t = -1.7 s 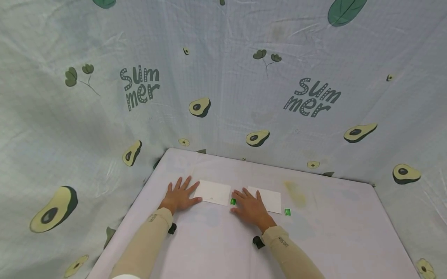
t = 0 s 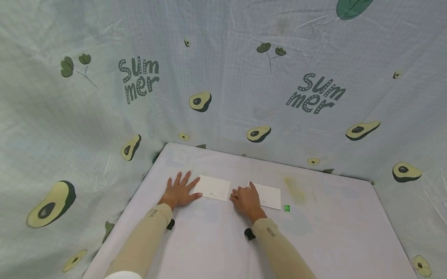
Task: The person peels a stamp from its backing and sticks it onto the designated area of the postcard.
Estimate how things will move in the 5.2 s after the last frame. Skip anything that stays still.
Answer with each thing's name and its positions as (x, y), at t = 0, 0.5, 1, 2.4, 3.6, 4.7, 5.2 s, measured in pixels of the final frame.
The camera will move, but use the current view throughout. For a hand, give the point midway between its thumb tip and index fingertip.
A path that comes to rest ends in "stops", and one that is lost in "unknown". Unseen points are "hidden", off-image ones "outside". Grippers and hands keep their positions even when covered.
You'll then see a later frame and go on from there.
small green stamp: hidden hidden (234, 194) (237, 184) (235, 182) (232, 178) (232, 178)
right hand: (228, 197) (229, 195) (232, 193) (234, 182) (229, 180) stops

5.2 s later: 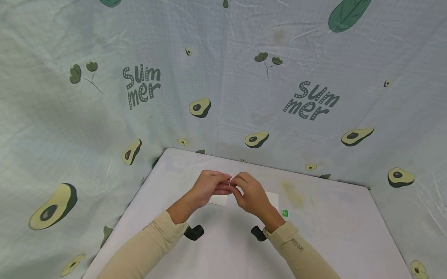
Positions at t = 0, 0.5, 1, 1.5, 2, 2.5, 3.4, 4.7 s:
translucent stamp backing: hidden hidden hidden hidden hidden (235, 182) (237, 181) (244, 174)
right hand: (227, 187) (231, 186) (230, 184) (230, 184) (231, 182) (232, 181) (235, 178) (244, 172)

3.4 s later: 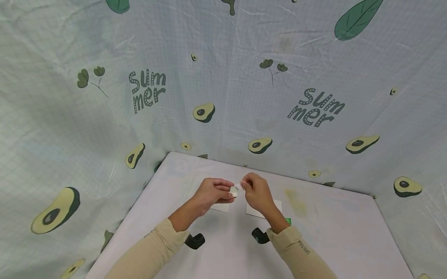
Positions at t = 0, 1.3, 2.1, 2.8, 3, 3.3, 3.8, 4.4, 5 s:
translucent stamp backing: (240, 187) (248, 179) (249, 182) (250, 183) (248, 188) (244, 195) (242, 203) (239, 215) (239, 215)
left hand: (231, 190) (225, 188) (223, 186) (223, 186) (223, 185) (223, 185) (224, 185) (227, 187) (229, 190)
right hand: (239, 183) (247, 178) (252, 176) (248, 182) (246, 186) (244, 193) (241, 201) (235, 197) (232, 192)

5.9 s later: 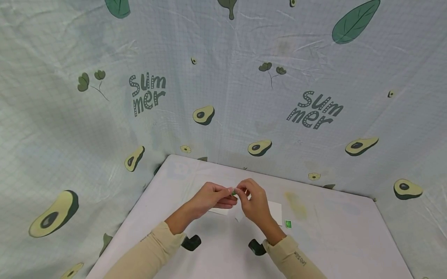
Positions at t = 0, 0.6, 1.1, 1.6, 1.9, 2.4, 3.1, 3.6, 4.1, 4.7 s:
small green stamp: (234, 192) (235, 192) (234, 192) (234, 193) (234, 195) (237, 199) (236, 202) (234, 202) (234, 200) (233, 198)
left hand: (232, 194) (231, 197) (231, 196) (230, 196) (230, 199) (223, 197) (209, 196) (202, 195) stops
right hand: (233, 190) (233, 189) (233, 189) (233, 190) (234, 191) (236, 195) (234, 199) (232, 199) (233, 197) (231, 196)

